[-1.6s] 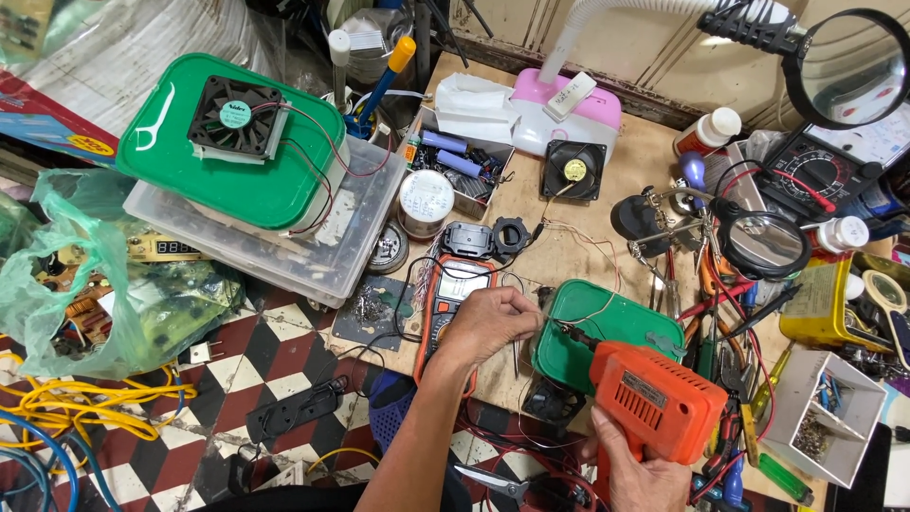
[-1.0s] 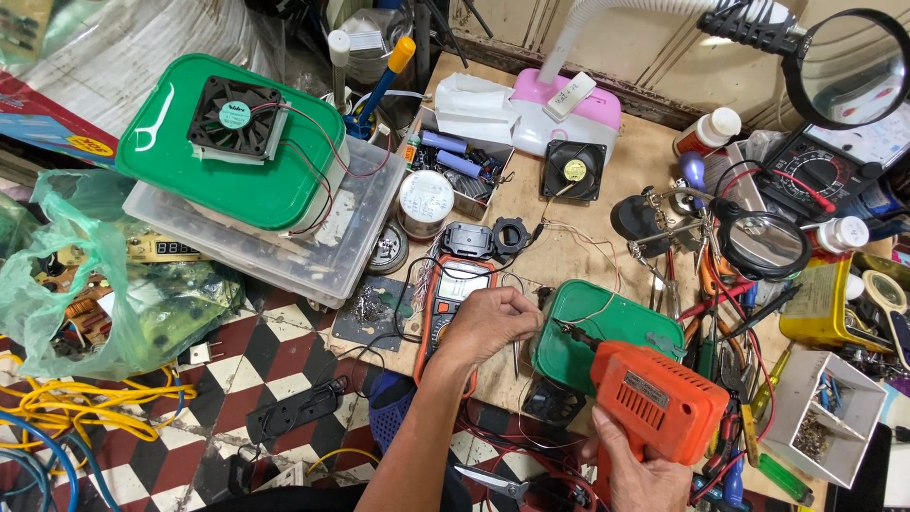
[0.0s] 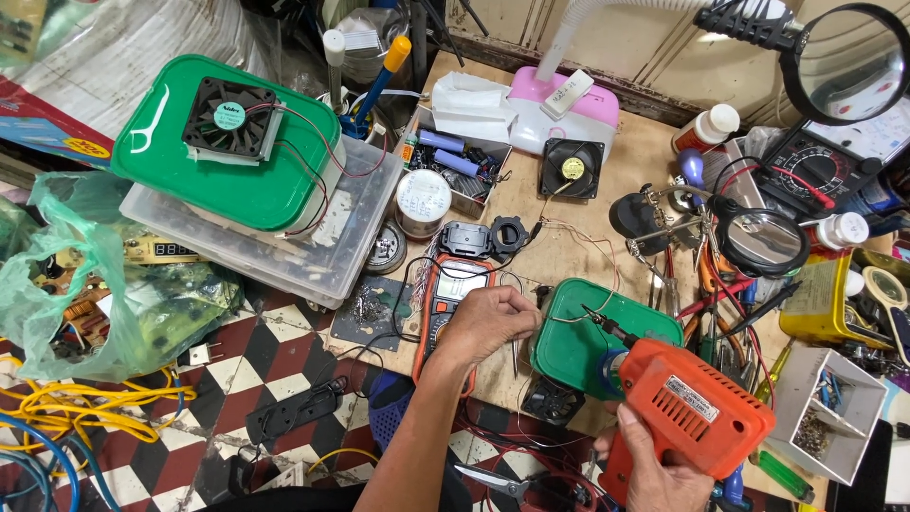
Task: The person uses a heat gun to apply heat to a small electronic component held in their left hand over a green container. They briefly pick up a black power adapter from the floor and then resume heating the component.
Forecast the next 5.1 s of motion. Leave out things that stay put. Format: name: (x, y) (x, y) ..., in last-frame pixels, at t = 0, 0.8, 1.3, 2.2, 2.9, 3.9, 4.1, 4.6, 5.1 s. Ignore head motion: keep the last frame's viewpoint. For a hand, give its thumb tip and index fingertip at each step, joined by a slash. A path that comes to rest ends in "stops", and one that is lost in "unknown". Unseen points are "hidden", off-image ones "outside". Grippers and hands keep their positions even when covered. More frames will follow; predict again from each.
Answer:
orange soldering gun: (688, 407) (689, 407) (829, 448) (878, 425) (889, 439) stops
thin electrical wire: (543, 316) (543, 316) (534, 313) (541, 315) (545, 320) (555, 326) (565, 332) (562, 318) (562, 318)
left hand: (535, 325)/(536, 321) (534, 326)/(536, 323) (536, 319)/(532, 319) (541, 319)/(536, 316) (547, 328)/(543, 324) (560, 344)/(561, 328) (571, 343)/(564, 334) (583, 317)/(558, 284) outside
right hand: (626, 403)/(647, 392) (630, 405)/(632, 403) (781, 445)/(729, 440) (858, 431)/(830, 449) outside (636, 388)/(628, 362) (633, 397)/(623, 379) (633, 392)/(627, 377) (630, 370)/(621, 364)

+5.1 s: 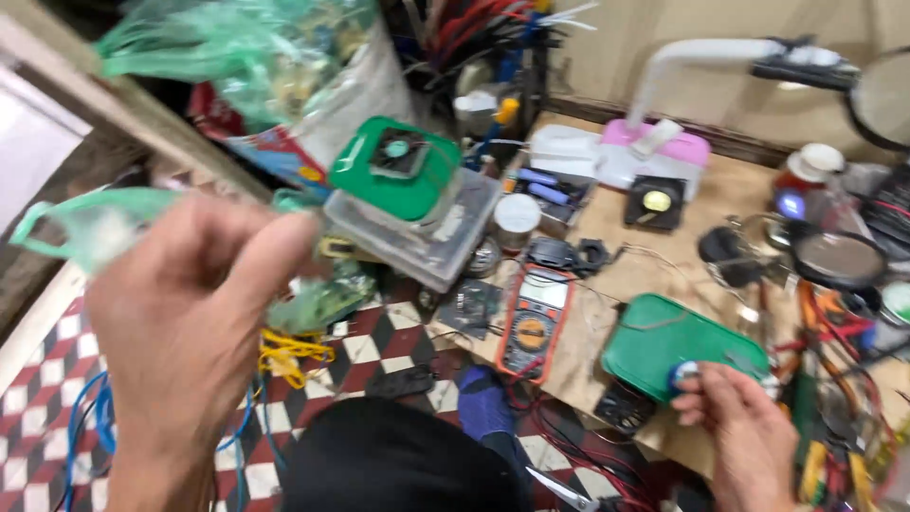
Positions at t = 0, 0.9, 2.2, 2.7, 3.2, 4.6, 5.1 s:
left hand: (320, 218)/(327, 252) (316, 456)/(315, 446) (414, 452)/(407, 413) unknown
right hand: (704, 372)/(696, 367) (767, 368)/(748, 366) (732, 402)/(714, 397) (719, 396)/(695, 391) (727, 394)/(710, 384) (724, 388)/(704, 385) (725, 360)/(707, 360)

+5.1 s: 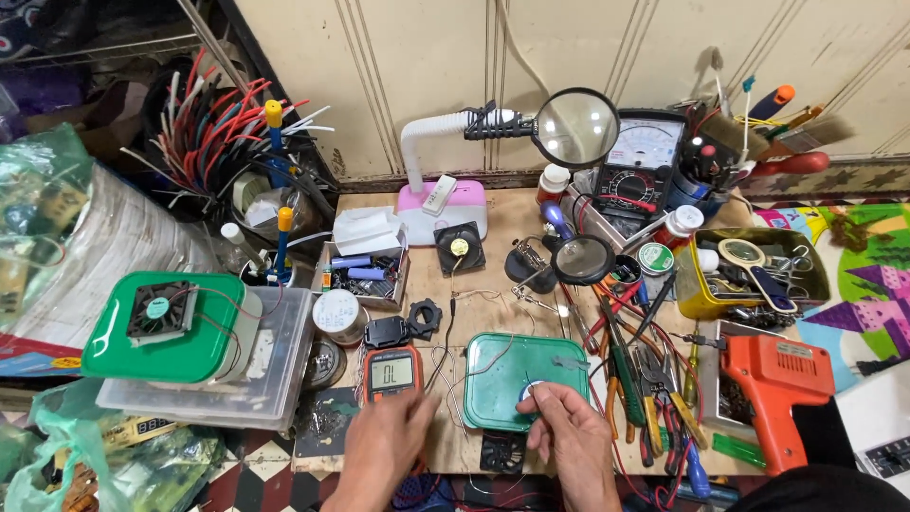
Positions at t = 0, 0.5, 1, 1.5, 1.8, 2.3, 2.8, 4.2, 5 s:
orange soldering gun: (773, 375) (773, 375) (773, 375) (773, 375) (773, 375) (773, 375) (773, 375) (885, 458) (868, 468)
thin electrical wire: (478, 370) (495, 354) (502, 369) (499, 387) (497, 403) (502, 416) (518, 441) (464, 457) (473, 471)
left hand: (437, 401)/(438, 415) (497, 333)/(495, 341) (502, 371)/(503, 374) (494, 386)/(500, 380) (495, 402)/(497, 401) (511, 427)/(511, 436) (507, 431)/(507, 438) (460, 454)/(462, 457) (471, 469)/(466, 470)
right hand: (537, 388)/(527, 393) (538, 379)/(525, 382) (524, 389)/(514, 392) (503, 409)/(499, 406) (494, 422)/(496, 407) (511, 423)/(506, 417) (607, 396)/(601, 404) (806, 455)/(801, 494) (786, 461)/(796, 482)

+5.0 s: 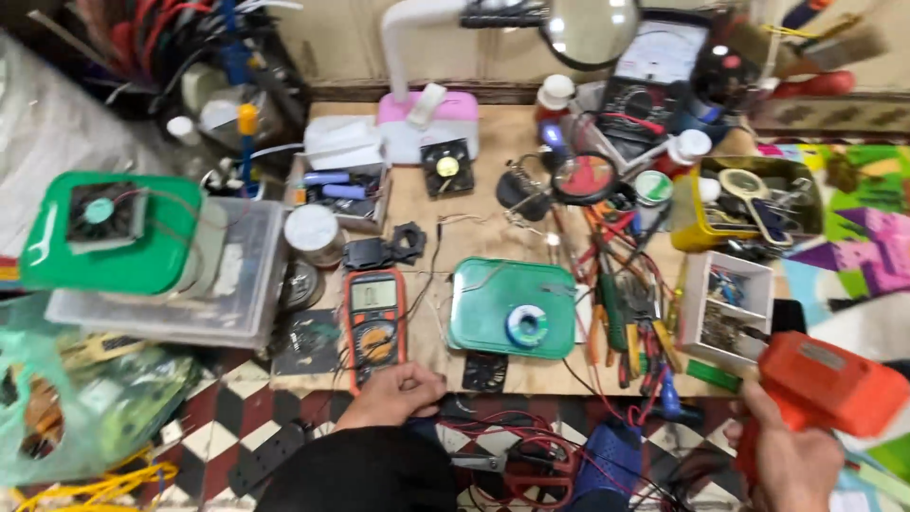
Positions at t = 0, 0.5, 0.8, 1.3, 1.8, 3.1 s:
orange soldering gun: (822, 390) (599, 389) (562, 383) (563, 389) (558, 392) (556, 388)
thin electrical wire: (448, 390) (459, 377) (459, 376) (455, 387) (461, 379) (465, 376)
right hand: (750, 383)/(754, 401) (550, 419)/(551, 419) (519, 410)/(521, 433) (518, 418)/(523, 434) stops

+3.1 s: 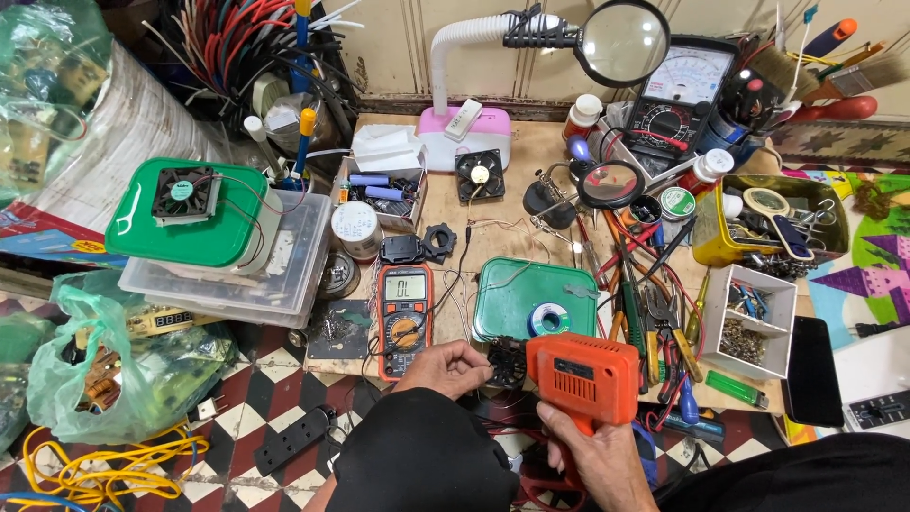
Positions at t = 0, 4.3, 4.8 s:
orange soldering gun: (583, 378) (764, 299) (764, 299)
thin electrical wire: (493, 367) hidden (463, 336)
right hand: (542, 405)/(542, 419) outside (673, 321)/(662, 318)

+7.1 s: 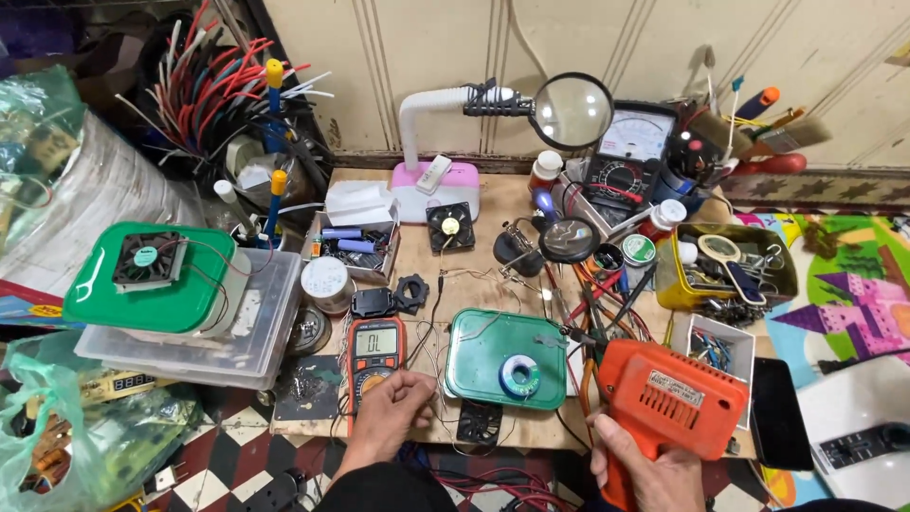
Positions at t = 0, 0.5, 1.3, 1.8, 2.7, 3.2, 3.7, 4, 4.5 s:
orange soldering gun: (668, 401) (621, 406) (621, 412) (605, 423) (584, 414) stops
thin electrical wire: (435, 383) (454, 376) (434, 393) (481, 361) stops
left hand: (435, 383)/(436, 387) (453, 375)/(452, 382) (431, 394)/(433, 397) (476, 372)/(474, 372) stops
right hand: (600, 417)/(596, 424) (562, 421)/(567, 424) (566, 433)/(569, 437) (555, 451)/(575, 421) (538, 440)/(550, 408) stops

